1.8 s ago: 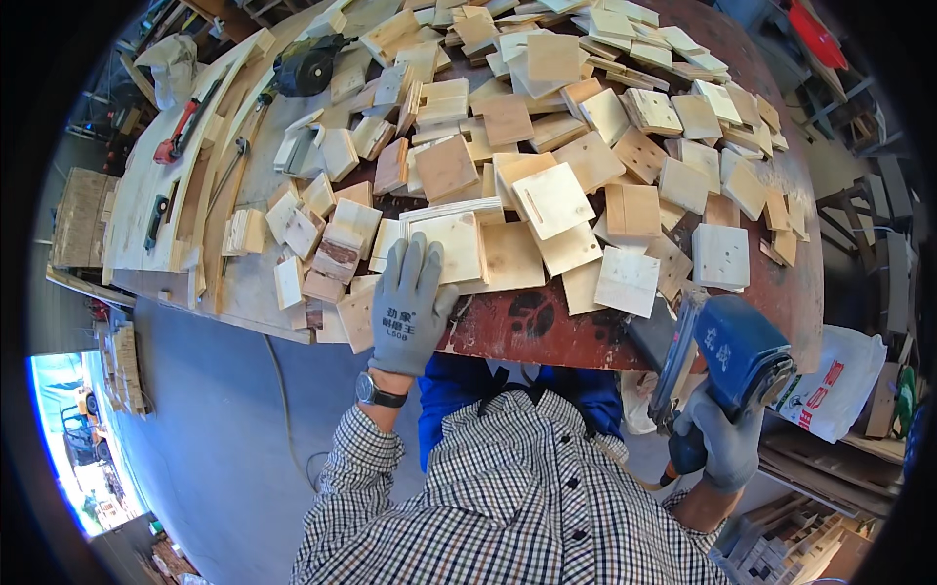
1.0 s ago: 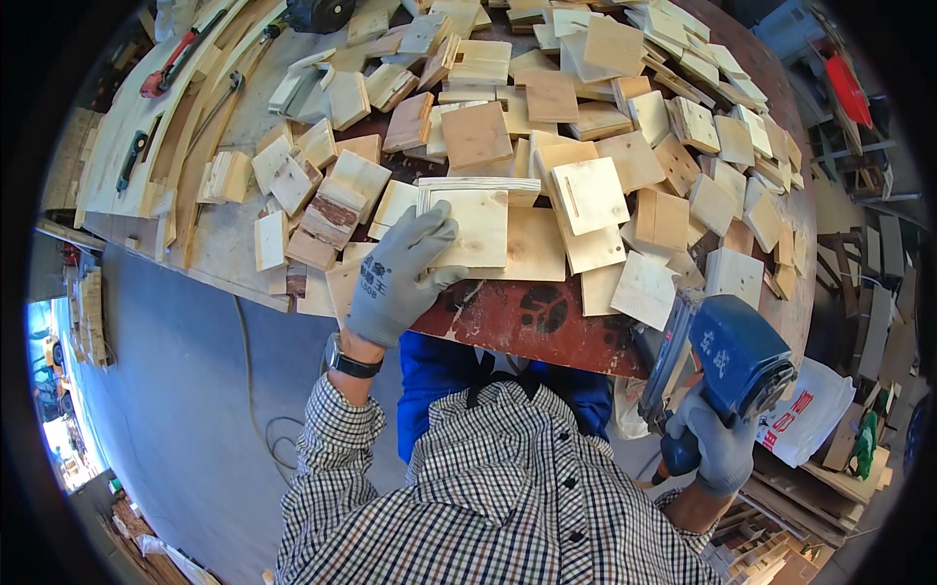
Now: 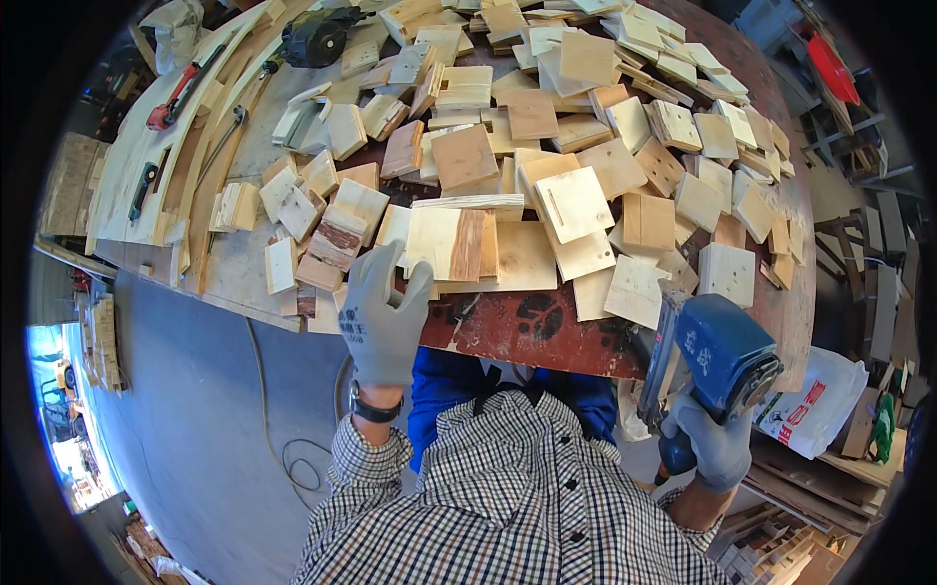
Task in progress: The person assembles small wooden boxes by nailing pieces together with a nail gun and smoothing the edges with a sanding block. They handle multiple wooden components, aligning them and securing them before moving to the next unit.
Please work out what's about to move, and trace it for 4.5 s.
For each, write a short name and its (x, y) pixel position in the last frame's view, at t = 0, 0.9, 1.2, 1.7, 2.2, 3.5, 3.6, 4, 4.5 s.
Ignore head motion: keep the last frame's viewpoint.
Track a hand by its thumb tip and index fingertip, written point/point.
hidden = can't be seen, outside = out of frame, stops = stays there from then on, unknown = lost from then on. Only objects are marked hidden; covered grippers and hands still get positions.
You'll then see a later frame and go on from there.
pale square wooden piece: (447, 243) (453, 242) (477, 249) (460, 248) (460, 243) (453, 248) (455, 240) (459, 242) (462, 243)
left hand: (420, 272)/(388, 236) (486, 275)/(433, 229) (477, 292)/(465, 221) (458, 296)/(469, 253) (461, 282)/(456, 252) (455, 289)/(445, 246) (456, 282)/(449, 239) (459, 282)/(452, 245) (453, 291)/(392, 245)

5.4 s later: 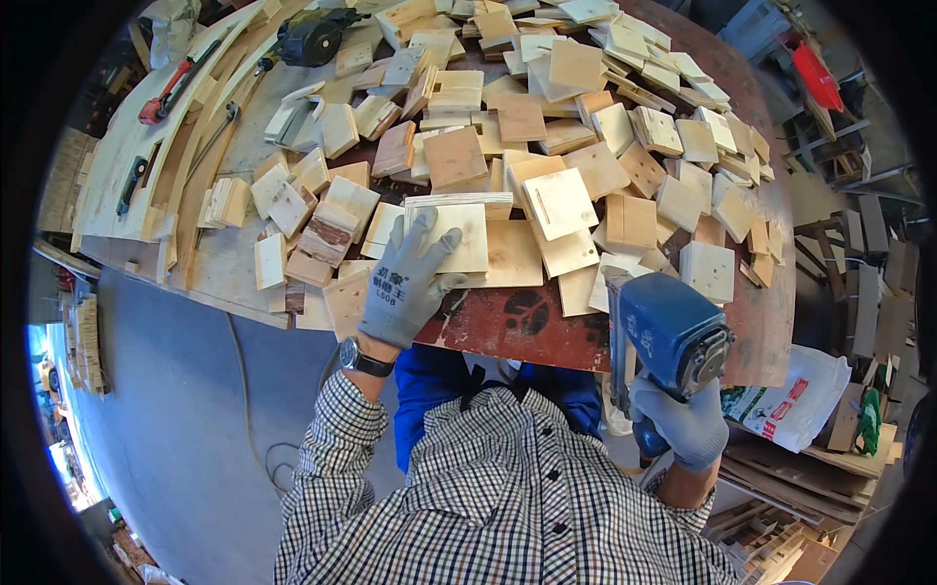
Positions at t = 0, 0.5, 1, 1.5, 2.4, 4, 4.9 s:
blue pneumatic nail gun: (666, 344) (647, 339) (661, 348) (667, 347) (673, 352) (540, 228) (538, 211)
left hand: (462, 279)/(457, 230) (463, 278)/(453, 230) (449, 275)/(451, 227) (403, 251)/(414, 247) (447, 278)/(464, 247) (468, 277)/(443, 223) (465, 276)/(410, 197)
right hand: (634, 388)/(640, 372) (615, 387)/(624, 364) (628, 388)/(636, 370) (640, 391)/(643, 377) (642, 395)/(646, 375) (524, 259)/(540, 262) (525, 246)/(539, 248)

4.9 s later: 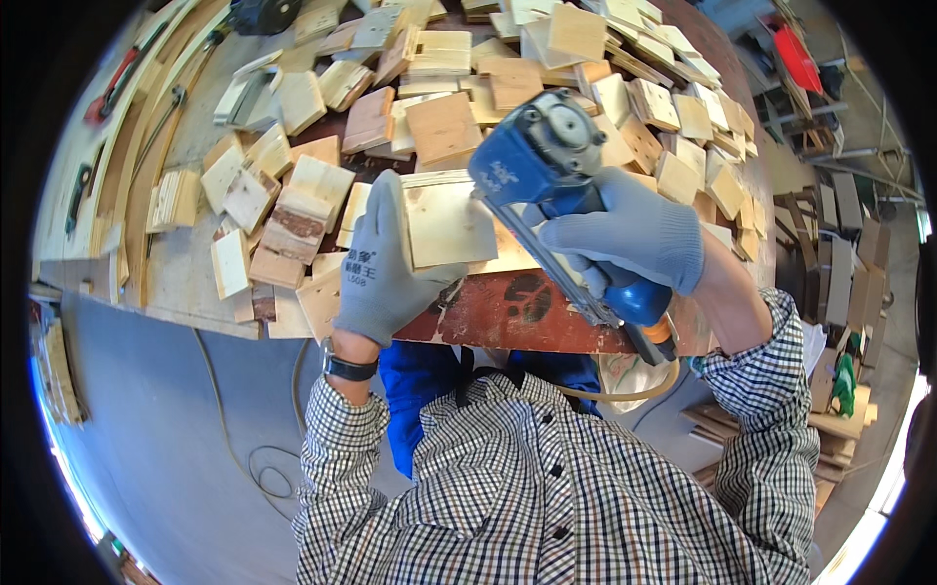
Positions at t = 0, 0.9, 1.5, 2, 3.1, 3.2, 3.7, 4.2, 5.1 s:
blue pneumatic nail gun: (556, 195) (561, 199) (561, 187) (557, 185) (557, 191) (553, 189) (555, 192) (557, 192) (500, 248)
left hand: (457, 261)/(391, 175) (449, 266)/(390, 178) (444, 276)/(399, 181) (446, 281)/(391, 184) (443, 276)/(389, 181) (443, 276)/(388, 181) (445, 274)/(391, 179) (447, 274)/(392, 178) (449, 267)/(397, 175)
right hand: (548, 236)/(554, 234) (545, 244)/(543, 236) (543, 241)/(553, 255) (540, 242)/(550, 250) (540, 245)/(544, 241) (539, 244)/(545, 240) (539, 247)/(542, 235) (543, 246)/(546, 236) (493, 289)/(512, 293)

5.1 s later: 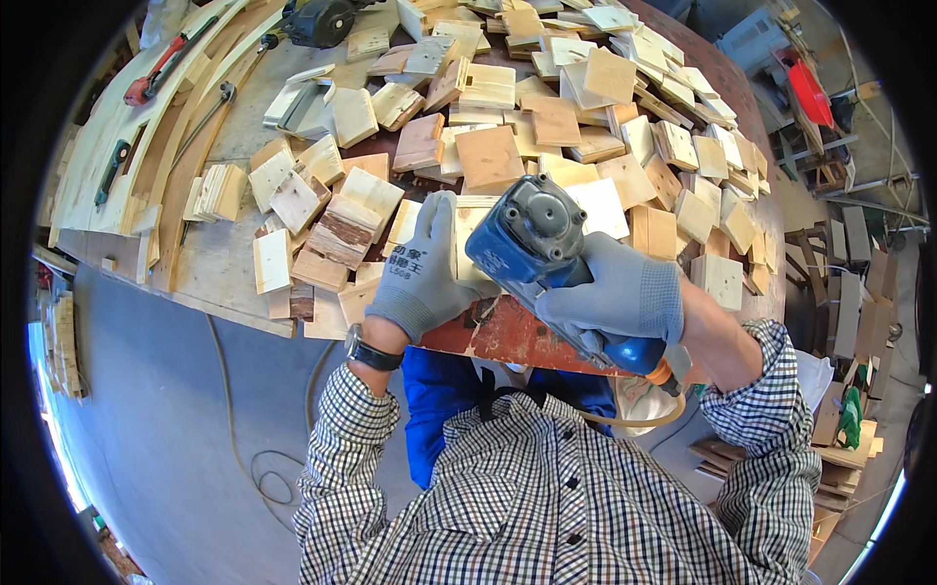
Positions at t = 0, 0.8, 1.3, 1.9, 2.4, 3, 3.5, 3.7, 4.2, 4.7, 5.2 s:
blue pneumatic nail gun: (549, 263) (782, 344) (738, 326) (749, 348) stops
dark gray sanding block: hidden (649, 337) (649, 337) (649, 337) (666, 353) (650, 260) (607, 264) (568, 341) (565, 362) (625, 229) (665, 283)
pale square wooden piece: (480, 244) (475, 234) (471, 231) (511, 286) (503, 322) hidden hidden hidden hidden hidden hidden
block of stacked wooden squares: (477, 250) (477, 250) (476, 239) (520, 292) (505, 337) (531, 287) (501, 303) (485, 291) (472, 288) (482, 312) (485, 314)
left hand: (488, 286)/(446, 196) (462, 275)/(458, 205) (480, 271)/(499, 233) (505, 325)/(519, 270) (431, 339)/(509, 287) (475, 299)/(552, 251) (444, 304)/(519, 251) (438, 306)/(513, 252) (381, 315)/(486, 248) (396, 320)/(480, 259) (400, 336)/(475, 250)
right hand: (538, 301)/(552, 308) (760, 346)/(748, 353) (720, 321)/(753, 321) (709, 346)/(744, 328) (659, 377)/(689, 336) (592, 343)/(666, 257) (569, 332)/(635, 239) (551, 366)/(617, 285) (547, 395)/(598, 332) (581, 278)/(628, 211) (625, 341)/(688, 260)

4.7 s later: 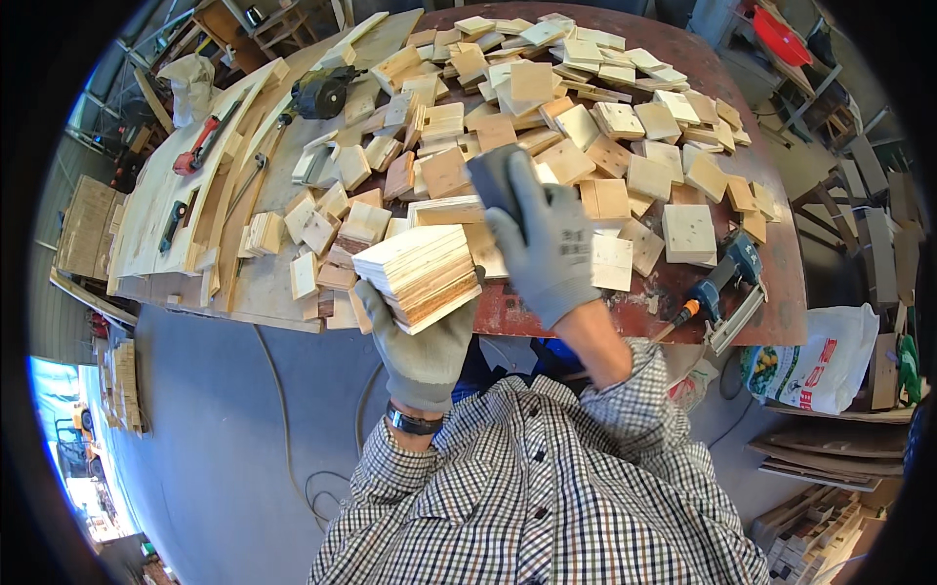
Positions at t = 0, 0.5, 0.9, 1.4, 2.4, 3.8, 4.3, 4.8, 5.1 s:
dark gray sanding block: (502, 187) (512, 206) (533, 211) (466, 244) (488, 331) (508, 282) (533, 322) (539, 269) (448, 274)
block of stacked wooden squares: (417, 276) (408, 272) (410, 265) (408, 261) (434, 342) (410, 307) (384, 303) (384, 287) (392, 280)
left hand: (355, 286)/(409, 239) (344, 285)/(398, 231) (346, 283)/(403, 224) (364, 273)/(421, 228) (362, 306)/(432, 276) (332, 303)/(386, 261) (344, 293)/(399, 260) (359, 289)/(407, 255) (408, 299)/(415, 256)
right hand: (474, 232)/(505, 174) (491, 259)/(532, 184) (509, 264)/(551, 195) (467, 294)/(484, 211) (507, 393)/(498, 311) (520, 339)/(518, 263) (552, 362)/(513, 289) (534, 331)/(526, 237) (455, 342)/(479, 244)

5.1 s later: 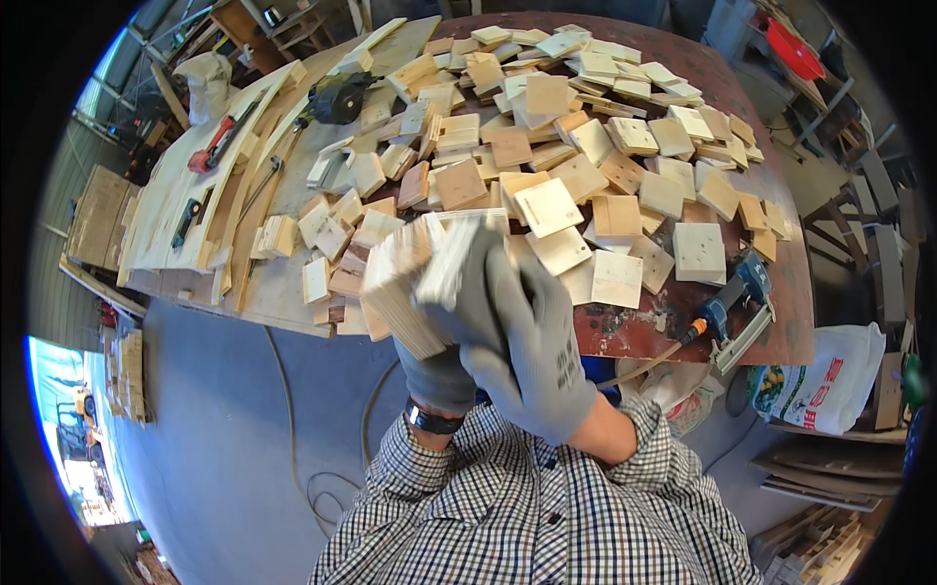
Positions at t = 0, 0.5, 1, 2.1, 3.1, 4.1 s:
dark gray sanding block: (468, 285) (473, 268) (489, 287) (533, 276) (610, 305) (537, 293)
pale square wooden piece: hidden hidden hidden (453, 286) (507, 279) hidden
block of stacked wooden squares: (411, 285) (416, 274) (417, 257) (459, 278) (497, 267) (478, 270)
left hand: (426, 305)/(435, 262) (455, 298)/(451, 258) (426, 274)/(429, 234) (395, 290)/(420, 249) (485, 259)/(459, 218) (521, 309)/(424, 228)
right hand: (472, 352)/(501, 257) (486, 339)/(506, 235) (497, 350)/(523, 254) (555, 317)/(561, 250) (609, 345)/(625, 281) (543, 343)/(564, 268)

